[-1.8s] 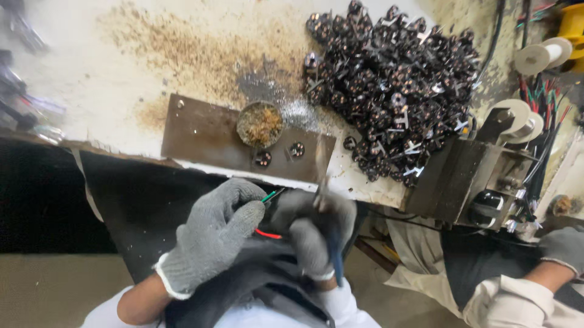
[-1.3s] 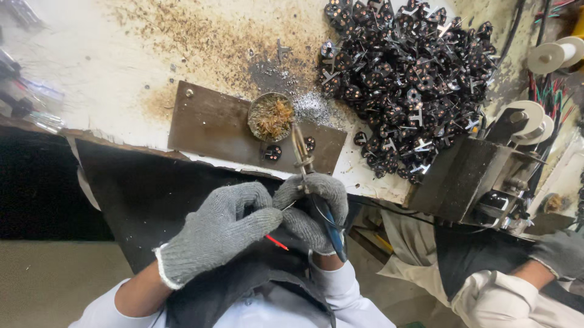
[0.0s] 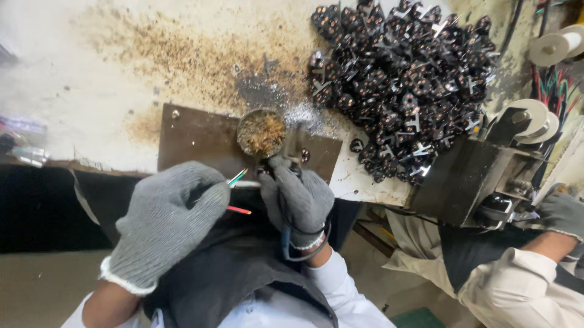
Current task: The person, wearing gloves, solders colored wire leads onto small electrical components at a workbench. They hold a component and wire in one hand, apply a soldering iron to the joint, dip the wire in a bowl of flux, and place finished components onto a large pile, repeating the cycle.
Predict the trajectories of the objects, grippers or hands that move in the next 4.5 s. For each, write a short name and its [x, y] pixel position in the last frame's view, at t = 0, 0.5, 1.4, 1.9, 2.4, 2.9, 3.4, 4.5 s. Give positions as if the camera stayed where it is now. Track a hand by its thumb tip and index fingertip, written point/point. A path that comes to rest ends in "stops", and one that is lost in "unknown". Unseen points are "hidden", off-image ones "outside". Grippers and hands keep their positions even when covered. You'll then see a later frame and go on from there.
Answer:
blue-handled soldering iron: [290, 196] [335, 225] [317, 230] [331, 225] [310, 237] [328, 224] [338, 197] [314, 195]
cable with red, green and black wire leads: [225, 190] [247, 195] [248, 193] [251, 190] [250, 193] [252, 191] [250, 189] [212, 190]
round black socket component: [265, 169] [259, 178] [259, 178] [259, 178] [259, 178] [259, 178] [259, 178] [218, 178]
left hand: [230, 187]/[226, 179] [252, 196]/[247, 188] [259, 198]/[240, 191] [253, 192]/[241, 192] [257, 195]/[242, 196] [258, 199]/[242, 195] [260, 196]/[241, 191] [225, 194]/[213, 187]
right hand: [268, 181]/[277, 169] [304, 209]/[306, 203] [293, 233]/[296, 207] [301, 210]/[304, 203] [294, 219]/[296, 207] [297, 219]/[298, 207] [319, 195]/[311, 190] [290, 170]/[309, 159]

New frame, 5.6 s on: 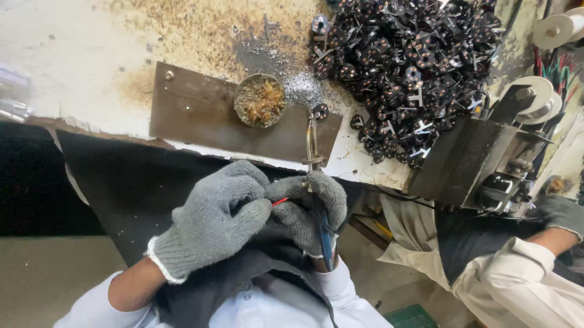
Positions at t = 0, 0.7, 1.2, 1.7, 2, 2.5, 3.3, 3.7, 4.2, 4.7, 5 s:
blue-handled soldering iron: [317, 191] [316, 181] [328, 180] [284, 181] [287, 182] [282, 178] [332, 198] [313, 220] [318, 201] [326, 189] [326, 205]
cable with red, green and black wire leads: [272, 204] [267, 159] [242, 135] [244, 158] [243, 151] [244, 154] [245, 159] [245, 164] [244, 159] stops
round black socket component: hidden [265, 144] [252, 141] [259, 171] [251, 155] stops
left hand: [269, 206]/[266, 198] [269, 177]/[264, 167] [243, 142]/[231, 139] [240, 163]/[241, 158] [239, 154]/[232, 151] [244, 157]/[235, 156] [255, 169]/[236, 163] [255, 172]/[240, 164] [254, 167]/[235, 163] stops
right hand: [281, 208]/[316, 180] [283, 182]/[304, 168] [300, 158]/[310, 154] [245, 169]/[264, 162] [264, 161]/[275, 160] [254, 162]/[273, 153] [302, 184]/[306, 173] [289, 210]/[289, 194] [291, 192]/[290, 176] [297, 188]/[292, 180] [295, 188]/[298, 180]

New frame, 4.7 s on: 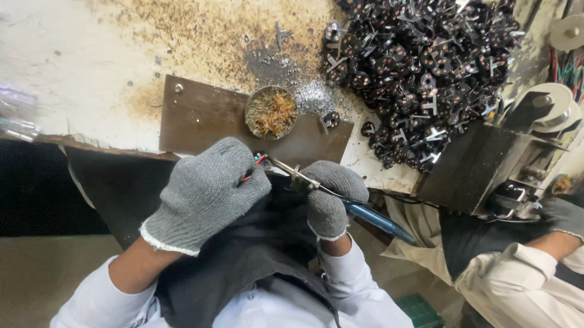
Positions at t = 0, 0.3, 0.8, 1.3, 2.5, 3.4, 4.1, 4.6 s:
blue-handled soldering iron: [336, 196] [334, 209] [324, 215] [320, 216] [330, 206] [361, 178] [392, 164] [395, 184]
cable with red, green and black wire leads: [255, 166] [255, 167] [255, 166] [256, 167] [257, 165] [256, 163] [254, 154] [256, 142]
round black socket component: [260, 159] [261, 159] [261, 159] [261, 160] [262, 157] [263, 157] [262, 150] [265, 138]
left hand: [264, 173]/[243, 172] [266, 176]/[245, 174] [264, 176]/[243, 175] [264, 173]/[246, 173] [266, 175]/[249, 169] [265, 165]/[245, 168] [265, 158]/[245, 159] [269, 148]/[248, 143]
right hand: [306, 195]/[300, 185] [303, 192]/[305, 184] [300, 210]/[300, 190] [294, 213]/[293, 193] [301, 199]/[301, 182] [349, 176]/[376, 150] [388, 148]/[420, 75] unknown

